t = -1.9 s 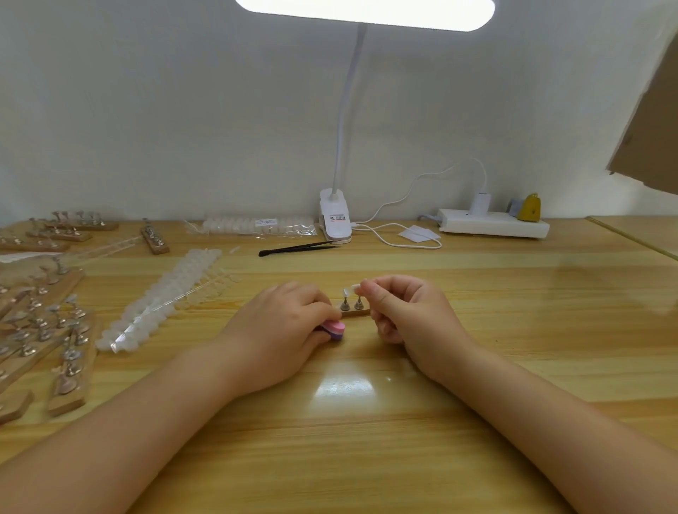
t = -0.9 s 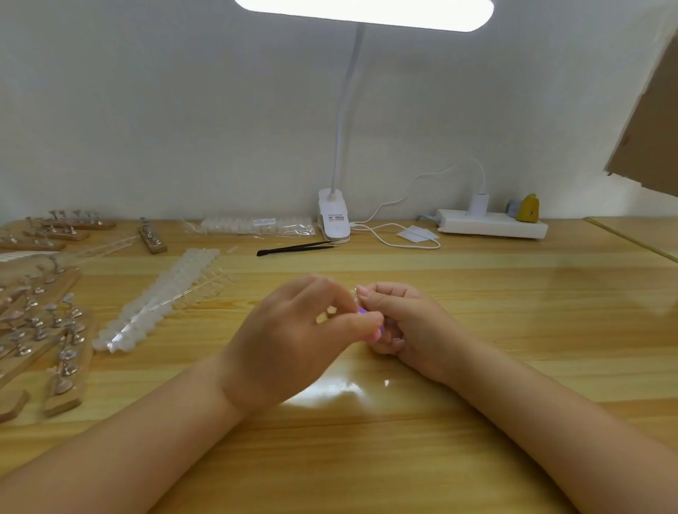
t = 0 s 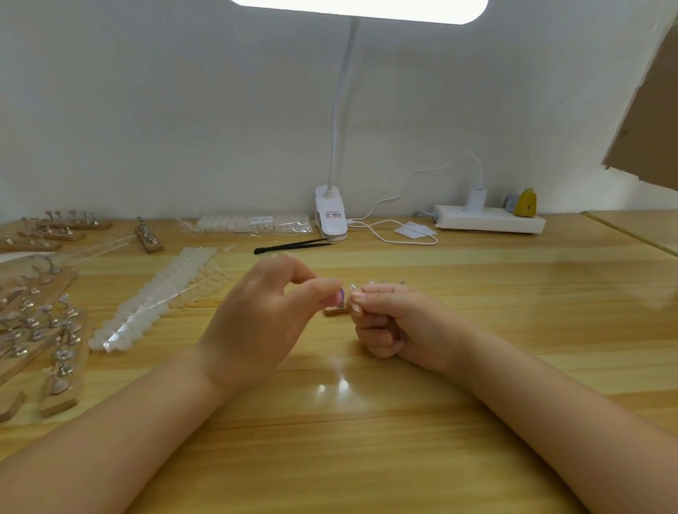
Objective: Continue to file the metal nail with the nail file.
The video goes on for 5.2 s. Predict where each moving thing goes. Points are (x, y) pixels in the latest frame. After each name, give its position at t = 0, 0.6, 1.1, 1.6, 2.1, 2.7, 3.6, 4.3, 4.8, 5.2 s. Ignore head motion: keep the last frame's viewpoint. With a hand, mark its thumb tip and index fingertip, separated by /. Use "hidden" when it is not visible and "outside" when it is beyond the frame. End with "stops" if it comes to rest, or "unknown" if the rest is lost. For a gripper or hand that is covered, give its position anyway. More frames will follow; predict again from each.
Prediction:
pink and purple nail buffer: (336, 298) (368, 321) (329, 290) (330, 288) (365, 310) (357, 304) (362, 314) (375, 328) (344, 305) (340, 301)
left hand: (332, 294)/(343, 281) (364, 321)/(378, 310) (332, 289)/(343, 289) (323, 288)/(328, 277) (365, 310)/(368, 310) (350, 298)/(357, 284) (351, 308)/(365, 299) (359, 313)/(374, 299) (338, 303)/(348, 285) (324, 297)/(341, 283)
right hand: (349, 299)/(360, 312) (346, 294)/(354, 314) (356, 285)/(371, 303) (354, 284)/(363, 297) (347, 290)/(358, 306) (349, 293)/(356, 307) (348, 296)/(360, 317) (346, 308)/(353, 319) (345, 295)/(358, 313) (343, 293)/(358, 313)

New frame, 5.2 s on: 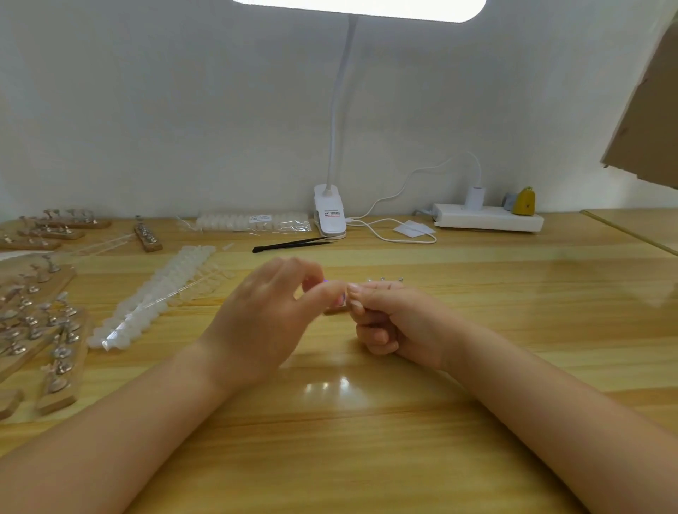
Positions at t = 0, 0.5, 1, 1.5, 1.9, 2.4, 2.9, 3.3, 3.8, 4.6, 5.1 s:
pink and purple nail buffer: (338, 299) (353, 303) (364, 321) (375, 335) (342, 299) (365, 318) (347, 301) (333, 290) (372, 321) (333, 285) (324, 278)
left hand: (323, 295)/(339, 281) (343, 295)/(353, 281) (358, 306)/(365, 294) (357, 319)/(373, 313) (329, 294)/(337, 287) (367, 314)/(369, 305) (338, 298)/(348, 288) (323, 289)/(330, 278) (358, 309)/(368, 294) (344, 297)/(336, 283) (341, 288)/(329, 276)
right hand: (342, 291)/(356, 311) (342, 292)/(359, 309) (344, 290)/(358, 311) (340, 291)/(356, 315) (350, 277)/(355, 295) (339, 292)/(356, 308) (343, 285)/(350, 303) (346, 284)/(352, 306) (340, 290)/(352, 312) (349, 276)/(352, 295) (336, 293)/(326, 300)

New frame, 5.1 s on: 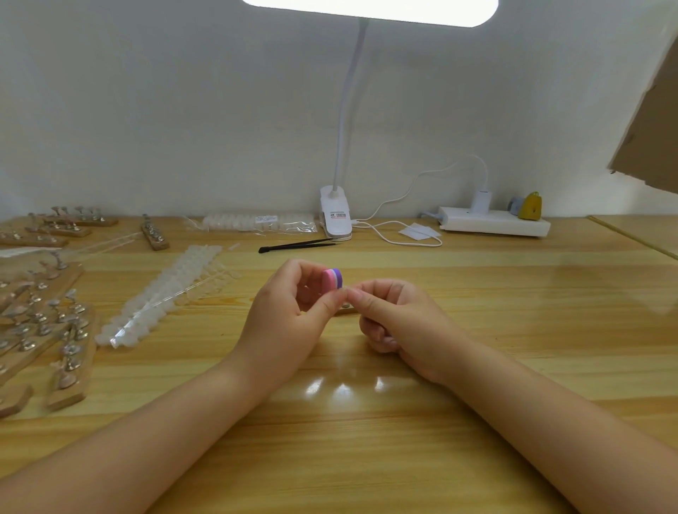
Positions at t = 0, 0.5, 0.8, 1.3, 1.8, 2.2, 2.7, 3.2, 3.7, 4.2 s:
pink and purple nail buffer: (332, 280) (339, 283) (344, 286) (345, 293) (346, 287) (341, 281) (336, 286) (378, 323) (336, 287) (379, 314)
left hand: (349, 290)/(337, 278) (354, 298)/(345, 278) (357, 303)/(348, 279) (362, 302)/(351, 280) (357, 300)/(348, 277) (353, 296)/(344, 272) (334, 284)/(330, 280) (371, 313)/(377, 303) (334, 284)/(330, 272) (360, 305)/(373, 295)
right hand: (343, 295)/(333, 302) (348, 299)/(340, 306) (350, 298)/(342, 307) (347, 302)/(352, 312) (354, 280)/(350, 295) (347, 281)/(344, 299) (354, 287)/(372, 302) (353, 293)/(361, 310) (361, 289)/(368, 305) (358, 291)/(361, 309)

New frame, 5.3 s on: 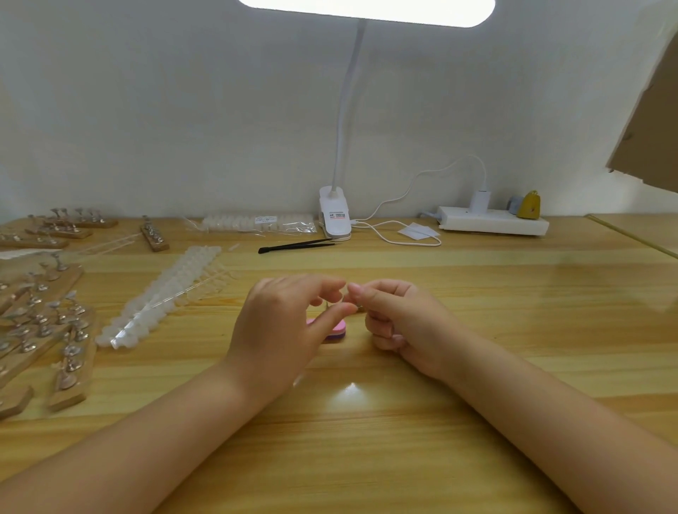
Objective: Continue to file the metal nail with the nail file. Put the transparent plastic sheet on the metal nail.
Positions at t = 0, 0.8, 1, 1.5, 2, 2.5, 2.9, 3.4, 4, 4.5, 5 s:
clear false nail tip: (345, 294) (332, 301) (333, 302) (334, 302) (334, 302) (333, 302) (353, 305) (353, 303) (344, 295) (345, 297) (342, 290)
small metal nail stand: hidden (377, 291) (377, 291) (377, 291) (377, 291) (375, 292) (364, 288) (366, 282) (372, 297) stops
small metal nail stand: hidden hidden (388, 290) (388, 290) (388, 290) (388, 290) (388, 290) (388, 290) (388, 290) (386, 291) (355, 292)
left hand: (355, 307)/(347, 289) (336, 302)/(328, 295) (337, 302)/(329, 296) (338, 303)/(329, 297) (337, 304)/(329, 298) (339, 304)/(332, 296) (355, 310)/(345, 298) (354, 308)/(349, 296) (344, 305)/(336, 289) (345, 307)/(340, 286) (348, 297)/(337, 279)
right hand: (349, 290)/(348, 301) (377, 286)/(379, 294) (372, 286)/(375, 294) (371, 287)/(376, 290) (372, 290)/(377, 278) (372, 287)/(374, 287) (364, 289)/(364, 291) (364, 287)/(366, 291) (393, 288)/(398, 298) (386, 286)/(384, 291) (359, 297)/(354, 295)

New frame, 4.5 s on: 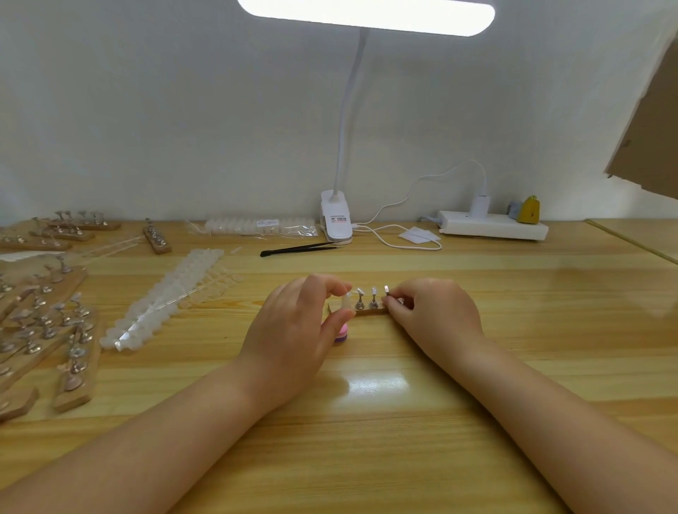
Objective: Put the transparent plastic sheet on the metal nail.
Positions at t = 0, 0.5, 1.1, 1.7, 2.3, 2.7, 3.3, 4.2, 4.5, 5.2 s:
clear false nail tip: (347, 300) (345, 293) (345, 296) (345, 295) (346, 296) (347, 295) (362, 287) (388, 288) (388, 288) hidden
small metal nail stand: (388, 295) (357, 295) (349, 300) (349, 300) (349, 300) (350, 300) (364, 294) (388, 296) (388, 298) hidden
left hand: (347, 310)/(342, 290) (351, 301)/(339, 282) (349, 305)/(341, 290) (351, 302)/(344, 291) (350, 307)/(348, 290) (348, 299)/(347, 306) (346, 295)/(347, 300) (297, 296)/(273, 288) (303, 296)/(303, 288) (339, 298)/(342, 284)
right hand: (388, 290)/(385, 295) (361, 301)/(356, 298) (349, 303)/(346, 301) (348, 305)/(346, 304) (356, 304)/(351, 300) (359, 303)/(354, 300) (367, 297)/(367, 298) (387, 292)/(388, 296) (388, 297)/(392, 306) (345, 307)/(345, 310)

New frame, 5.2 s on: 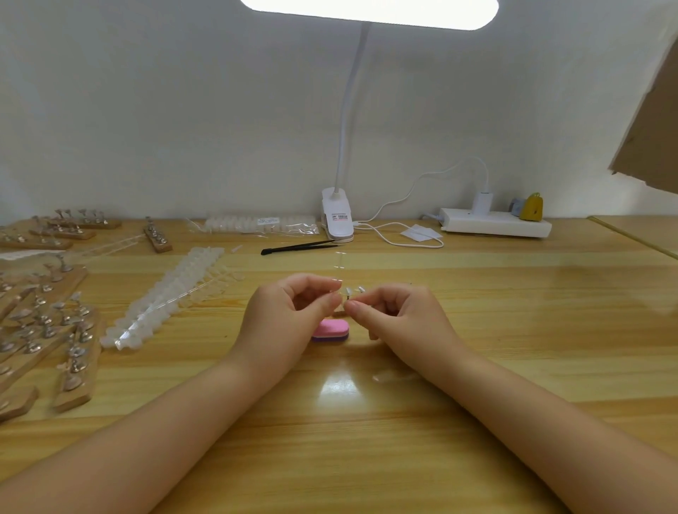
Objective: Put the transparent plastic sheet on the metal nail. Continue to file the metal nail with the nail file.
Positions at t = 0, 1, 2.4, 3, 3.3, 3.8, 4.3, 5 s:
pink and purple nail buffer: (331, 330) (331, 330) (367, 308) (324, 279) (343, 291) (369, 306) (369, 312) (374, 309)
transparent plastic strip: (340, 273) (325, 264) hidden hidden hidden hidden hidden hidden
clear false nail tip: (344, 304) (350, 299) hidden (364, 294) (368, 297) (363, 291) stops
left hand: (340, 297)/(343, 282) (317, 289)/(328, 274) (364, 304)/(383, 296) (331, 287)/(345, 276) (337, 285)/(356, 284) (357, 294)/(375, 296) (350, 292)/(372, 303) (360, 298)/(377, 304)
right hand: (346, 306)/(346, 309) (350, 300)/(348, 304) (361, 301)/(365, 310) (367, 296)/(369, 307) (371, 296)/(377, 304) (368, 302)/(372, 310) stops

